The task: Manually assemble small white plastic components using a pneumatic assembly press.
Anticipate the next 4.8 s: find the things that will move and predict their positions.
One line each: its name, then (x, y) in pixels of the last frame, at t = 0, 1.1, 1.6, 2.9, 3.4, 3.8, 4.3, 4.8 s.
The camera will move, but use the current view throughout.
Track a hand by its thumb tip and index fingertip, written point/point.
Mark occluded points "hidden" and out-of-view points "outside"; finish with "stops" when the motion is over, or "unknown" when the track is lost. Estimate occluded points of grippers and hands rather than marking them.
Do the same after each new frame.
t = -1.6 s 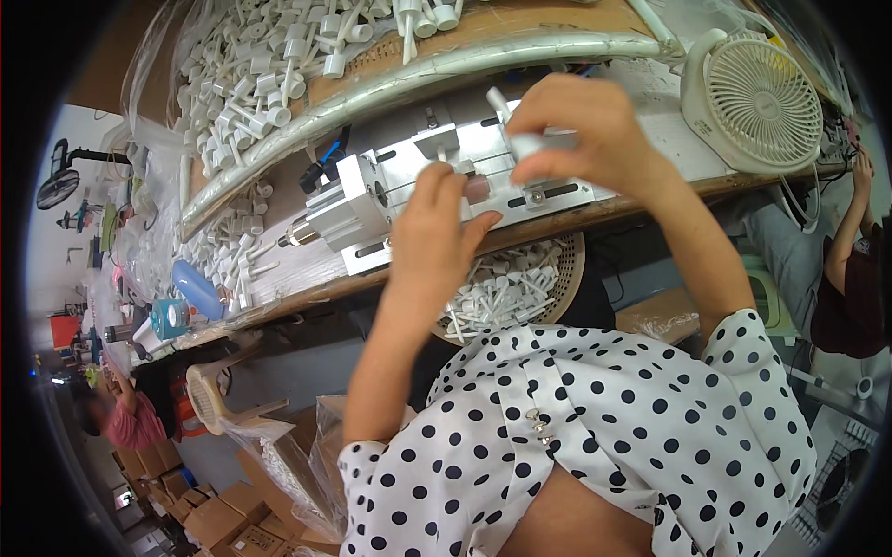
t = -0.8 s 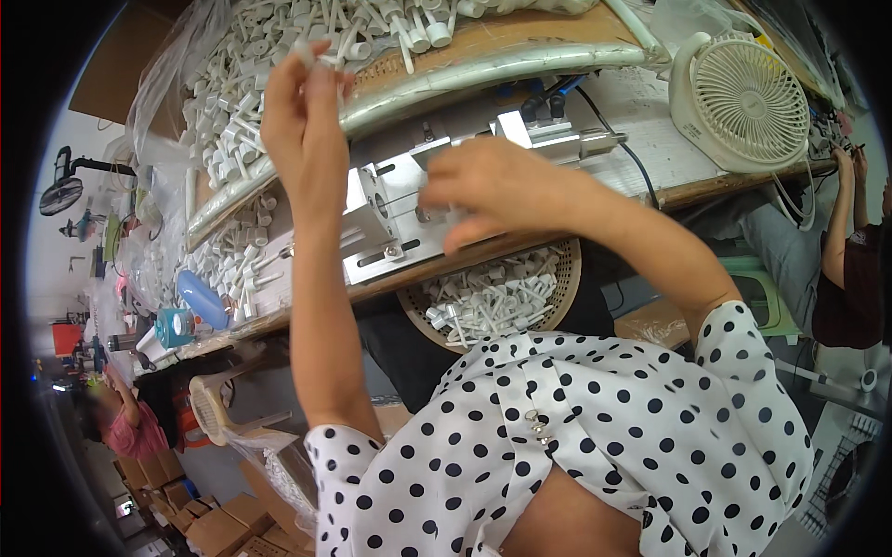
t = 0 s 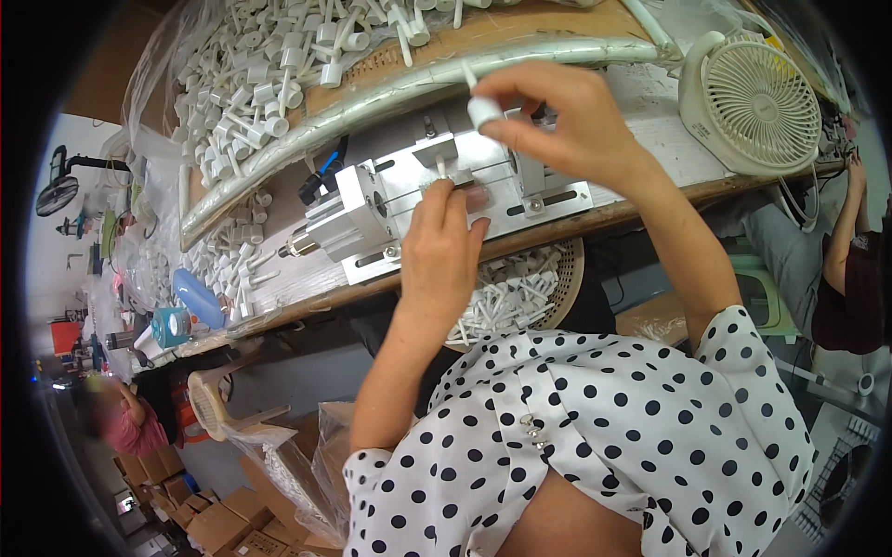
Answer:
white plastic applicator with cap: (481, 103) (440, 167) (440, 169) (437, 167) (450, 226) hidden hidden hidden
white plastic applicator with cap: hidden (322, 17) (331, 160) (499, 203) (502, 227) (480, 269) (476, 299) (478, 304)
left hand: (476, 215)/(461, 190) (336, 20)/(348, 16) (338, 160)/(316, 138) (471, 211)/(456, 188) (469, 238)/(457, 220) (474, 267)/(478, 249) (472, 285)/(464, 284) (479, 290)/(466, 291)
right hand: (494, 126)/(479, 96) (462, 222)/(470, 216) (465, 216)/(468, 211) (513, 238)/(509, 202) (517, 259)/(512, 227) (501, 290)/(499, 274) (489, 326)/(488, 298) (489, 327)/(489, 302)

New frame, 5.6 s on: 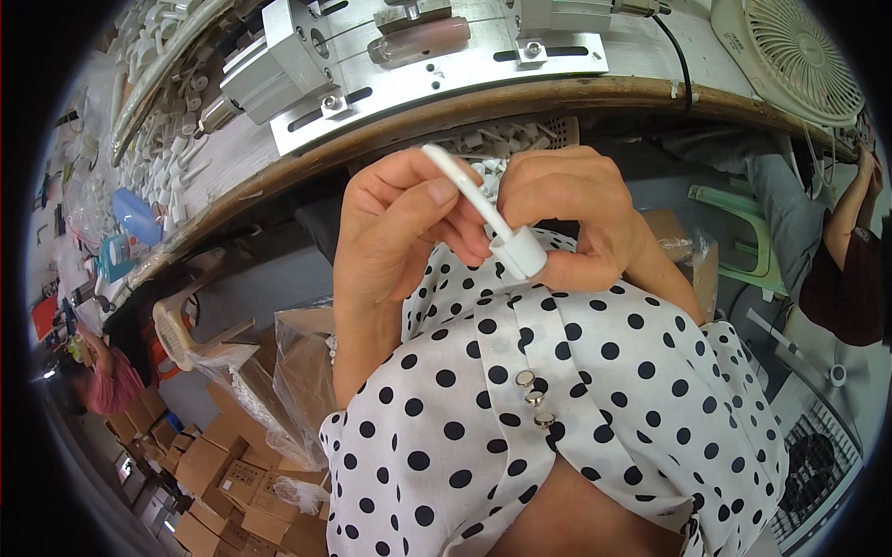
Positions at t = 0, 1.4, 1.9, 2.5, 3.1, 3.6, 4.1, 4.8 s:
white plastic applicator with cap: (496, 223) (407, 220) (388, 223) (391, 223) (392, 207) (404, 202) (430, 220) (425, 207)
left hand: (435, 177)/(470, 175) (362, 200)/(372, 174) (358, 215)/(366, 178) (356, 216)/(379, 171) (348, 198)/(378, 163) (402, 187)/(425, 190) (439, 201)/(457, 196) (428, 207)/(447, 214)
right hand: (523, 262)/(498, 233) (460, 238)/(432, 218) (426, 227)/(422, 219) (430, 237)/(416, 227) (439, 225)/(416, 215) (395, 120)/(388, 108) (405, 119)/(412, 136) (397, 118)/(395, 149)

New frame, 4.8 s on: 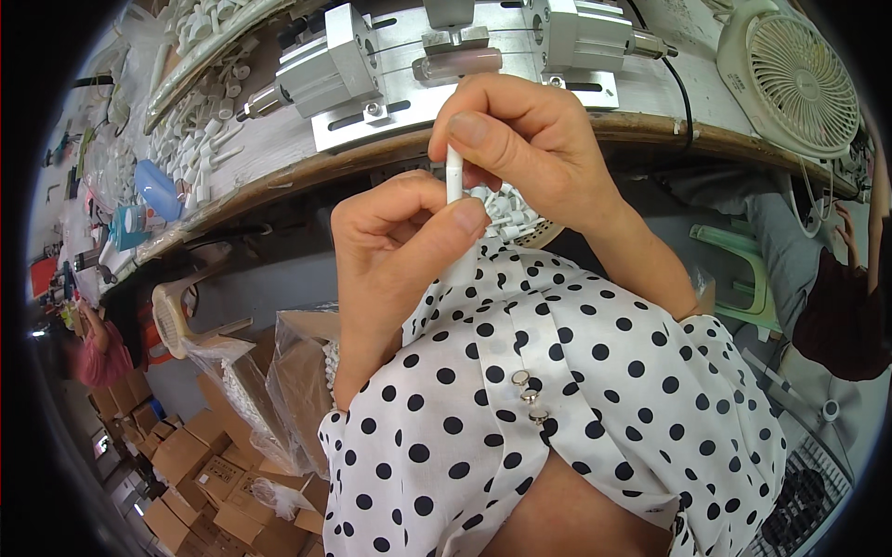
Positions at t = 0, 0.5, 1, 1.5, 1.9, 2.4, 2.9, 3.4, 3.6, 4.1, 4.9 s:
white plastic applicator with cap: (457, 206) (419, 211) (366, 203) (411, 184) (403, 188) (391, 186) (385, 209) (403, 219) (419, 223) (440, 237) (439, 227)
white plastic applicator with cap: hidden hidden hidden hidden (483, 80) (462, 59) (469, 95) (504, 207) hidden hidden hidden
left hand: (459, 207)/(472, 218) (411, 180)/(447, 204) (350, 185)/(387, 170) (385, 175)/(407, 170) (381, 165)/(402, 137) (369, 166)/(391, 140) (374, 186)/(377, 168) (410, 194)/(393, 184) (429, 200)/(404, 188) (457, 218)/(431, 205) (441, 233)/(431, 225)
right hand: (448, 126)/(438, 154) outside outside outside (487, 129)/(495, 84) (465, 96)/(471, 64) (477, 138)/(479, 105) (507, 238)/(508, 208) (492, 207)/(491, 181) (448, 190)/(434, 154) (535, 254)/(531, 244)

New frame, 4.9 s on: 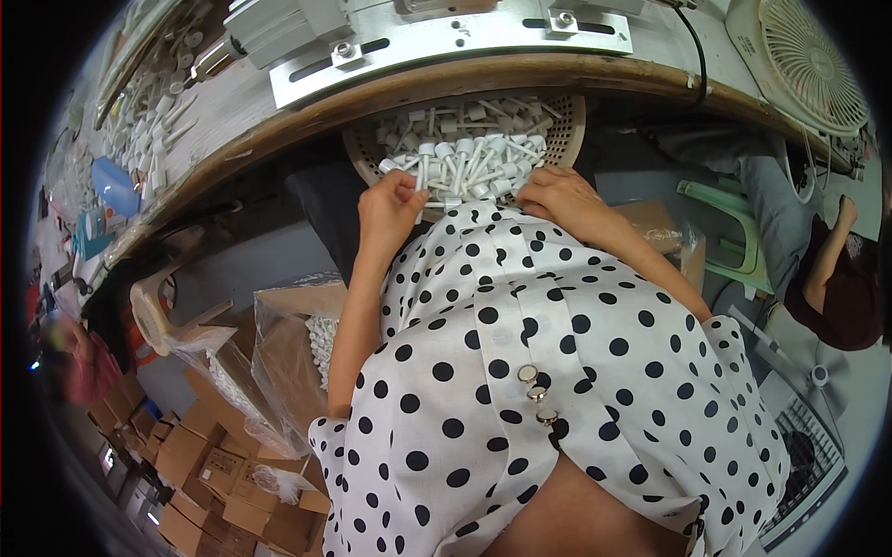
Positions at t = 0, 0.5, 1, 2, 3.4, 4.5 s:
round beige basket of white parts: (467, 156) (476, 142) (479, 150) (474, 130) stops
left hand: (423, 191)/(411, 183) (384, 160)/(382, 142) (363, 161)/(367, 147) (388, 229)/(387, 218) unknown
right hand: (527, 209)/(522, 199) (529, 172)/(521, 158) (558, 164)/(556, 145) (587, 165)/(577, 149) (453, 57)/(480, 22) outside

